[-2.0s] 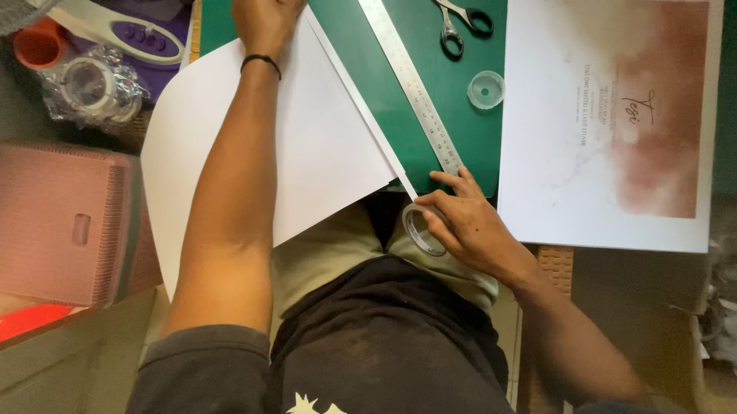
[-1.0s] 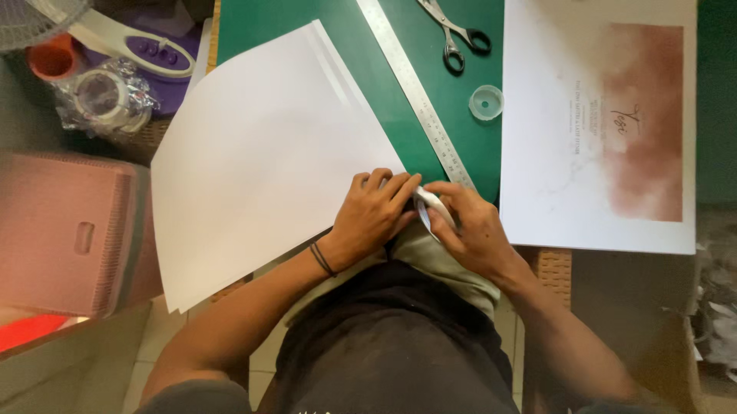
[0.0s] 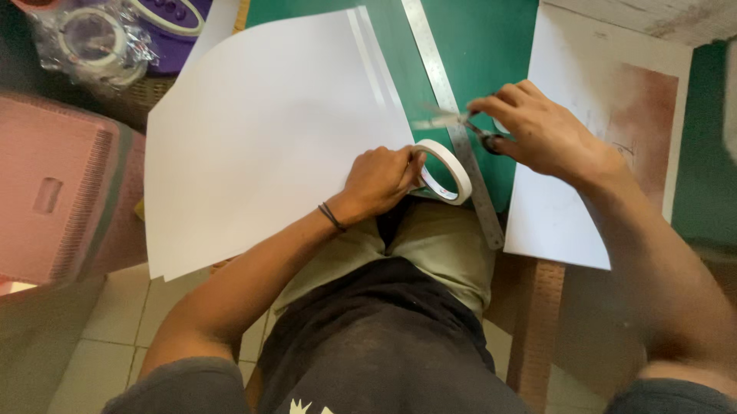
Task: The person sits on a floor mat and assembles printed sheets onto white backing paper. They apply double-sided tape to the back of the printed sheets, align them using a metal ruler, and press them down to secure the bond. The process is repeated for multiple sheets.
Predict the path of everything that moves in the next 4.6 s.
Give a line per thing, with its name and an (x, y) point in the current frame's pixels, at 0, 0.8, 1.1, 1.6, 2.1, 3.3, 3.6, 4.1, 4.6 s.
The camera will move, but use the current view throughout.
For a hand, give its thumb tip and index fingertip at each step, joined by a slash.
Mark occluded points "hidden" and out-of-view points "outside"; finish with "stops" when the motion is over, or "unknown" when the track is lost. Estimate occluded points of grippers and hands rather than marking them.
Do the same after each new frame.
white double-sided tape roll: (441, 171) (443, 209) (419, 165) (507, 51) (510, 40) stops
black-handled scissors: (463, 122) (503, 48) (495, 28) stops
white and pink sheets printed "Arum": (276, 140) (285, 150) (278, 147) (282, 148) (295, 140) (409, 125) (480, 96) (464, 149) (479, 202)
left hand: (425, 157)/(414, 172) (431, 189)/(428, 179) (407, 148)/(409, 152) (414, 174)/(401, 132) (266, 140)/(274, 108) (220, 158)/(192, 100) (306, 128)/(290, 121) (267, 124)/(234, 82) (225, 122)/(227, 116)
right hand: (489, 141)/(474, 105) (502, 75)/(523, 56) (447, 115)/(445, 123) (459, 81)/(466, 59) (422, 147)/(424, 130) (487, 129)/(482, 116) (588, 130)/(586, 118) (697, 183)/(705, 116) outside/(712, 152)

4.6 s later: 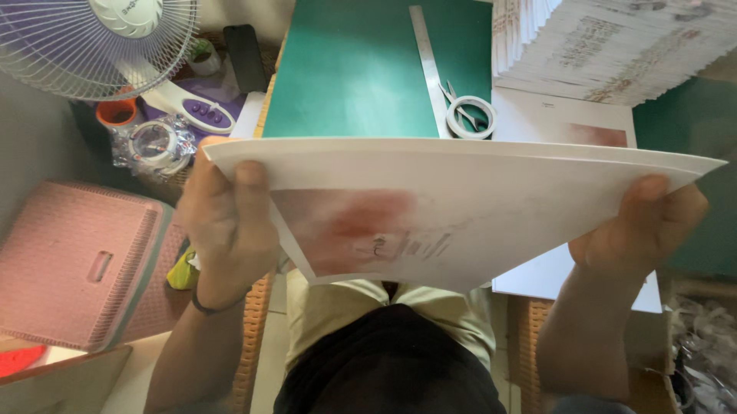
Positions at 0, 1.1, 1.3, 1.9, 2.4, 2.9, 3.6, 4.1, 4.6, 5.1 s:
white and pink sheets printed "Arum": (438, 213) (370, 240) (371, 229) (373, 230) (373, 224) (376, 225) (377, 227) (373, 226) (375, 227) (369, 223)
left hand: (256, 161)/(256, 160) (276, 122)/(279, 131) (285, 114)/(287, 123) (325, 129)/(322, 125) (302, 148)/(284, 127) (292, 158)/(280, 135) (305, 162)/(287, 140) (301, 158)/(284, 135) (302, 159)/(287, 137) (311, 162)/(285, 138)
right hand: (645, 190)/(603, 167) (405, 110)/(414, 107) (380, 104)/(377, 91) (338, 131)/(335, 126) (404, 124)/(408, 124) (294, 140)/(291, 133) (292, 120)/(299, 118) (285, 125)/(287, 122) (285, 122)/(292, 120) (431, 161)/(433, 150)

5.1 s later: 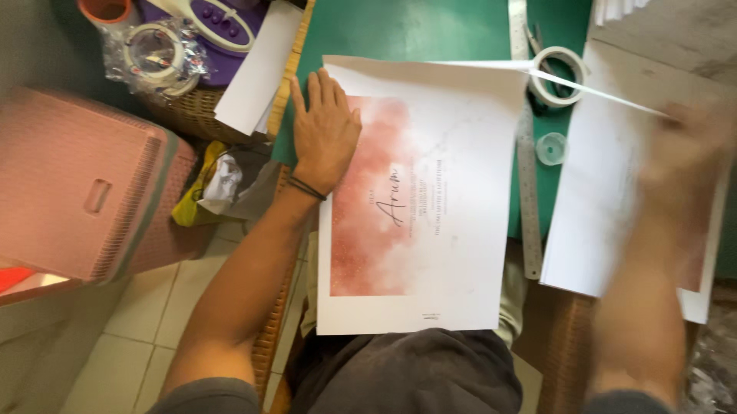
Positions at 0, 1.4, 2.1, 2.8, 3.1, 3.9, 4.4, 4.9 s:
white and pink sheets printed "Arum": (417, 199) (405, 199) (421, 114) (399, 181) (408, 185) (415, 186) (411, 192) (412, 186)
left hand: (357, 111)/(330, 76) (353, 101)/(334, 62) (339, 89)/(308, 43) (327, 84)/(327, 61) (334, 85)/(333, 65) (380, 82)/(378, 60) (336, 92)/(322, 61) (343, 99)/(325, 67)
right hand: (511, 140)/(519, 126) (430, 81)/(437, 84) (435, 25)/(430, 5) (462, 157)/(463, 127) (448, 34)/(459, 2) (403, 74)/(406, 72) (471, 93)/(479, 96) (329, 44)/(335, 45)

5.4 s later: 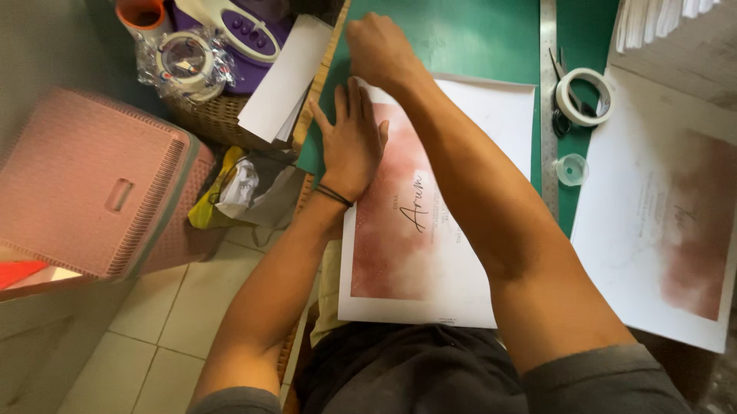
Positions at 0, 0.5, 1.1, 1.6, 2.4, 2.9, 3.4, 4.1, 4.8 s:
long steel ruler: (549, 132) (549, 132) (549, 132) (549, 132) (549, 132) (549, 132) (565, 156) (487, 126) (480, 125)
white and pink sheets printed "Arum": (436, 201) (434, 204) (432, 202) (431, 203) (425, 214) (419, 209) (417, 215) (406, 142) (406, 138)
left hand: (385, 124)/(360, 86) (386, 124)/(360, 90) (387, 124)/(358, 88) (390, 112)/(359, 85) (379, 117)/(365, 77) (385, 117)/(357, 78) (440, 143)/(423, 92) (438, 77)/(421, 33) (436, 82)/(428, 37)
right hand: (358, 59)/(362, 49) (361, 59)/(362, 62) (494, 125)/(502, 118) (634, 184)/(644, 180) (398, 97)/(403, 91) (484, 115)/(504, 120) (515, 283)/(537, 241) (440, 273)/(451, 238) (435, 269)/(446, 234)

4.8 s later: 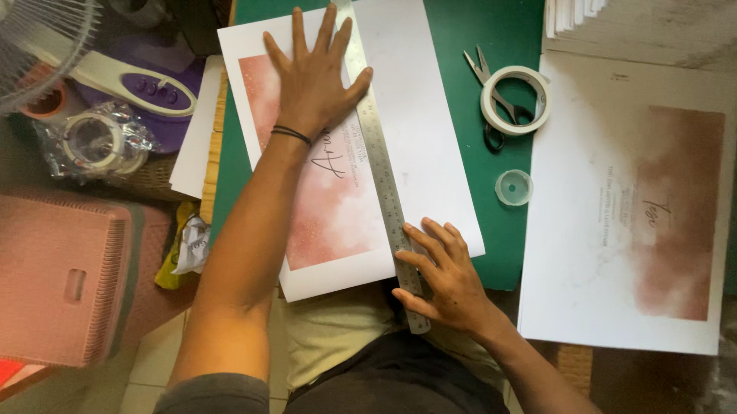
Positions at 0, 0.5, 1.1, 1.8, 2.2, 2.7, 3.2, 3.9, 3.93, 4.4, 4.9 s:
long steel ruler: (381, 164) (380, 171) (386, 166) (389, 179) (393, 180) (426, 313) (500, 187) (397, 169) (394, 169) (388, 190) (390, 189)
white and pink sheets printed "Arum": (349, 144) (349, 146) (350, 150) (354, 159) (354, 162) (347, 167) (372, 151) (330, 162) (330, 162) (330, 158) (329, 155)
right hand: (395, 293)/(401, 254) (393, 288)/(413, 237) (399, 276)/(411, 235) (529, 188)/(438, 183) unknown

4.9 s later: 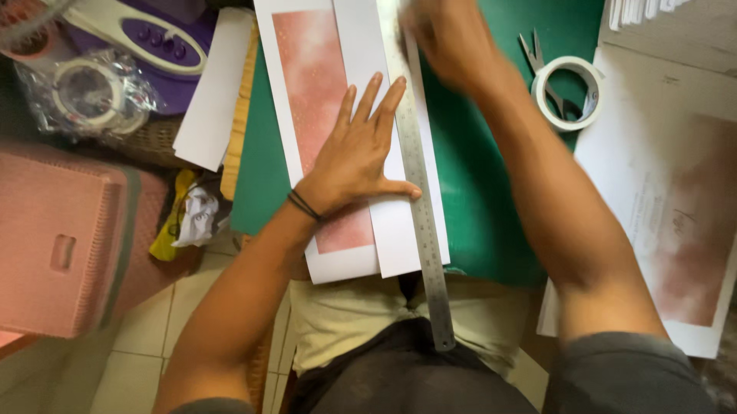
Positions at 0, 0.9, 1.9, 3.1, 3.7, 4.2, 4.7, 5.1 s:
long steel ruler: (416, 178) (498, 150) (452, 130) (422, 171) (426, 174) (424, 165) (423, 175) (432, 174)
white and pink sheets printed "Arum": (354, 136) (355, 129) (364, 145) (359, 138) (360, 136) (360, 135) (359, 140) (369, 130)
left hand: (420, 202)/(396, 88) (414, 284)/(438, 220) (377, 45)/outside (409, 47)/outside unknown

